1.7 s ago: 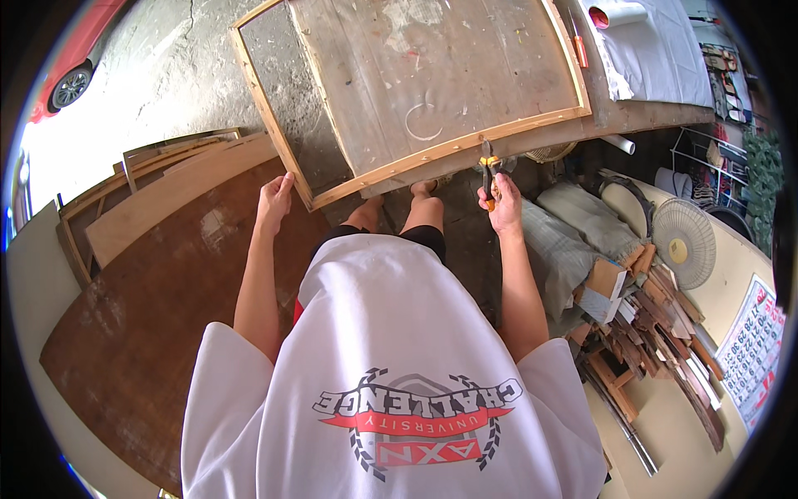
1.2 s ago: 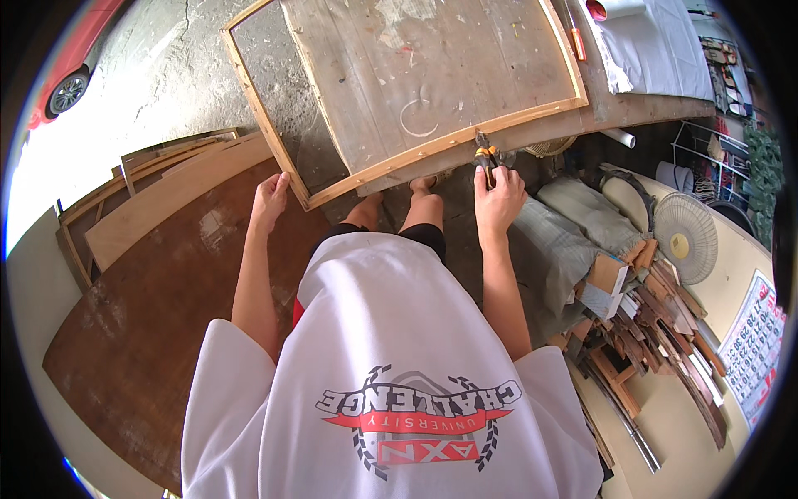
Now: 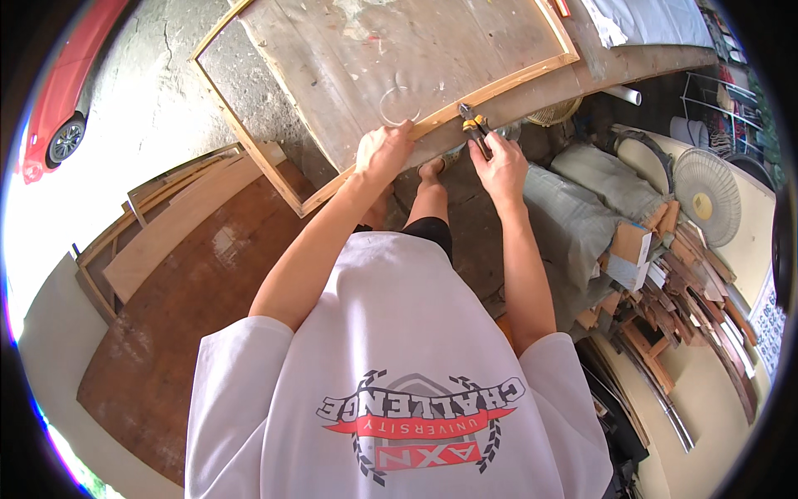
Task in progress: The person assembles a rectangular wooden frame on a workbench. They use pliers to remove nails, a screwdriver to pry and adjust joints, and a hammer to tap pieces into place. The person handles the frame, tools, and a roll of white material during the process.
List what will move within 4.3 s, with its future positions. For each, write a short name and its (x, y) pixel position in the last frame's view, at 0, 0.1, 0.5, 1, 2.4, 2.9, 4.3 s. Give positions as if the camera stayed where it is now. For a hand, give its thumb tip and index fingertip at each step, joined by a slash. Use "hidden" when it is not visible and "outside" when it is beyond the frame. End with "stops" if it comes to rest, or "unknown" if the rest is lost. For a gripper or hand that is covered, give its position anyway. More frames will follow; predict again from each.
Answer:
yellow and black pliers: (475, 127) (476, 124) (466, 173) (464, 144) (448, 144) (439, 167) (423, 163)
left hand: (410, 147)/(405, 132) (410, 147)/(406, 131) (430, 141)/(438, 173) (400, 140)/(388, 151) (416, 145)/(406, 140) (401, 141)/(411, 165) (394, 160)/(391, 150)
right hand: (473, 141)/(487, 147) (475, 138)/(487, 150) (470, 192)/(488, 190) (464, 164)/(480, 164) (448, 162)/(461, 165) (443, 186)/(459, 185) (417, 179)/(432, 185)

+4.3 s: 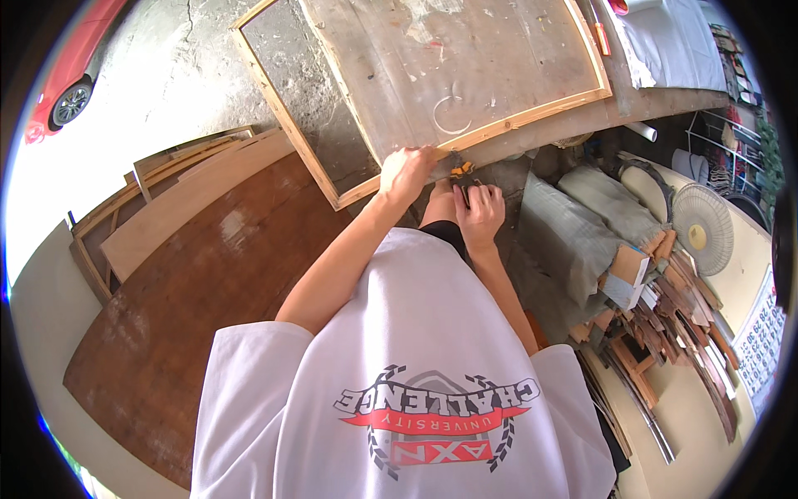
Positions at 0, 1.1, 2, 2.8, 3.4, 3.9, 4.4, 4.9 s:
rectangular wooden frame: (414, 69) (411, 70) (412, 69) (409, 73) (408, 74) (407, 40) (398, 35) (421, 46)
yellow and black pliers: (463, 172) (441, 183) (432, 178) (422, 211) (422, 190) (419, 188) (432, 184) (435, 221)
left hand: (432, 165)/(429, 154) (396, 165)/(389, 168) (404, 177)/(404, 159) (411, 180)/(414, 198) (391, 170)/(381, 172) (399, 176)/(390, 175) (395, 151)/(397, 169) (377, 204)/(381, 228)
right hand: (455, 187)/(469, 194) (440, 202)/(456, 202) (428, 197)/(440, 199) (429, 232)/(439, 220) (422, 208)/(434, 205) (418, 207)/(432, 210) (436, 199)/(455, 210) (443, 238)/(458, 232)

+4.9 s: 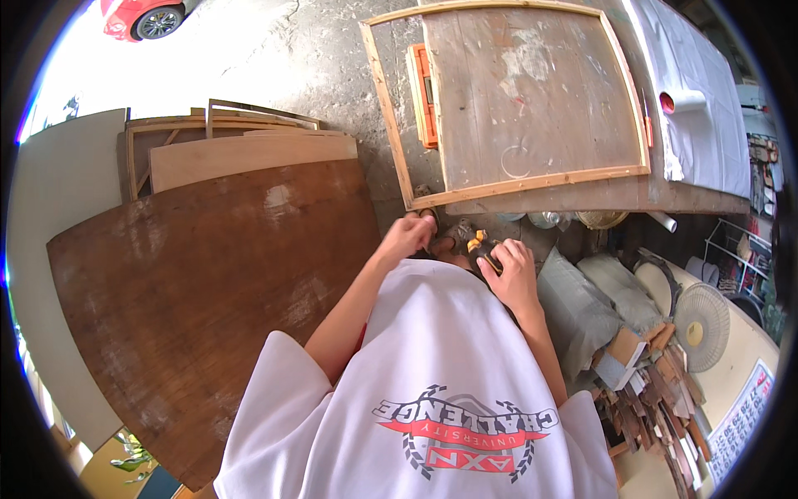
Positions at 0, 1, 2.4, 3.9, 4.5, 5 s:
rectangular wooden frame: (511, 97) (490, 111) (532, 103) (536, 105) (511, 85) (493, 100)
yellow and black pliers: (479, 245) (439, 230) (481, 293) (543, 320) (573, 294) (600, 268)
left hand: (430, 217)/(426, 240) (413, 188)/(405, 202) (476, 230)/(461, 245) (393, 185)/(399, 184) (392, 134)/(399, 142) (354, 195)/(360, 195)
right hand: (481, 261)/(494, 260) (431, 241)/(442, 248) (466, 304)/(474, 312) (541, 324)/(538, 334) (544, 294)/(547, 306) (596, 276)/(595, 283)

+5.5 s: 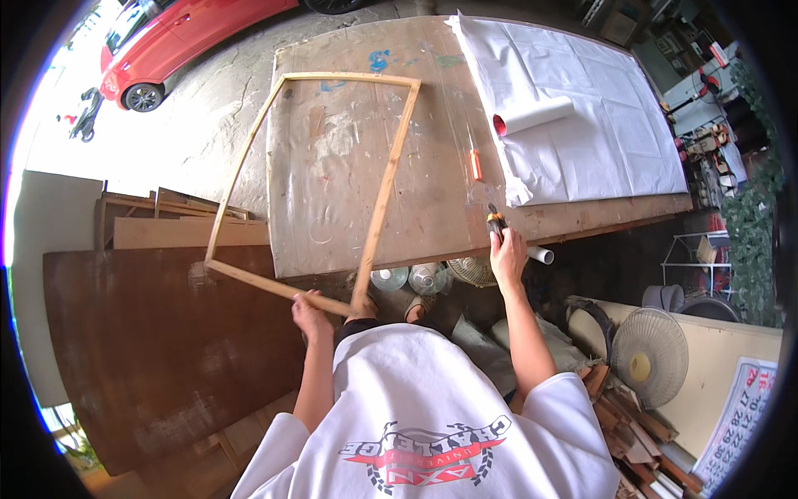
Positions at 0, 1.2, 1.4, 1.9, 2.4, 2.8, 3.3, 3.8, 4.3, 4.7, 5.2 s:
rectangular wooden frame: (314, 187) (356, 164) (362, 170) (371, 184) (372, 188) stops
orange-handled screwdriver: (475, 158) (484, 236) (464, 282) (469, 259) (469, 256) (449, 261) (448, 263) (447, 260) (449, 265) (444, 279) (445, 281)
left hand: (292, 294)/(303, 293) (400, 269)/(401, 254) (419, 261)/(420, 248) (433, 257)/(424, 245) (432, 258)/(423, 246) (432, 257)/(422, 245) (434, 258)/(423, 246) (441, 262)/(422, 248) stops
right hand: (492, 234)/(502, 234) (481, 236)/(486, 229) (467, 300)/(472, 281) (473, 282)/(475, 264) (474, 280)/(474, 260) (452, 288)/(453, 264) (453, 286)/(452, 269) (449, 286)/(452, 265) (454, 290)/(451, 271) (444, 288)/(443, 284) (440, 288)/(445, 284)

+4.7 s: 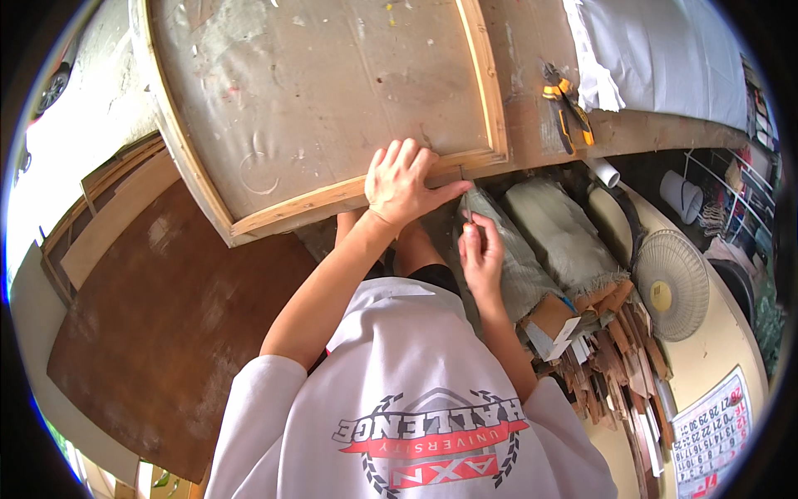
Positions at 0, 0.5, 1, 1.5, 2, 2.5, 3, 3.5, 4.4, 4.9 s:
rectangular wooden frame: (314, 82) (318, 87) (320, 93) (316, 98) (316, 98) (317, 96) (316, 97) (312, 100) stops
orange-handled screwdriver: (469, 212) (467, 204) (467, 204) (440, 219) (433, 217) (429, 220) (437, 214) (407, 236) (399, 229) (406, 216)
left hand: (464, 185)/(432, 162) (461, 180)/(431, 161) (452, 194)/(420, 147) (428, 201)/(405, 162) (432, 199)/(405, 170) (431, 201)/(402, 175) (427, 206)/(404, 157) (392, 212)/(364, 178) (394, 205)/(361, 184) (391, 202)/(359, 176)
right hand: (468, 223)/(466, 210) (460, 211)/(465, 202) (458, 215)/(462, 205) (440, 243)/(446, 211) (433, 245)/(436, 215) (426, 232)/(432, 217) (429, 220)/(434, 210) (406, 261)/(410, 235) (397, 237)/(399, 222) (399, 224)/(406, 212)

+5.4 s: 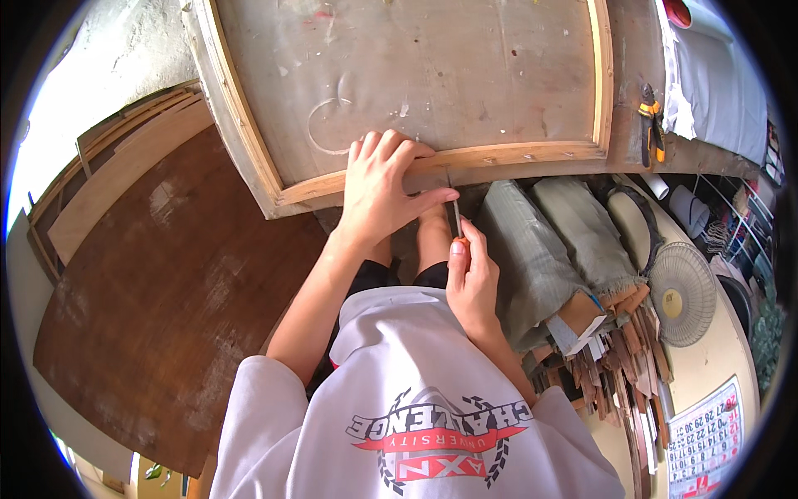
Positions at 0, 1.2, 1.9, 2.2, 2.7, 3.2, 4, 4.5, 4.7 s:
rectangular wooden frame: (405, 60) (404, 65) (395, 62) (398, 66) (398, 68) (398, 64) (393, 68) stops
orange-handled screwdriver: (459, 226) (456, 220) (419, 232) (419, 231) (420, 218) (386, 228) stops
left hand: (451, 195)/(426, 153) (452, 195)/(421, 161) (413, 204)/(387, 165) (414, 203)/(388, 166) (410, 202)/(388, 163) (375, 207)/(341, 168) stops
right hand: (457, 244)/(460, 223) (448, 233)/(446, 223) (418, 246)/(419, 235) (417, 249)/(419, 240) (412, 222)/(415, 214) (383, 245)/(387, 228) (377, 251)/(382, 239) stops

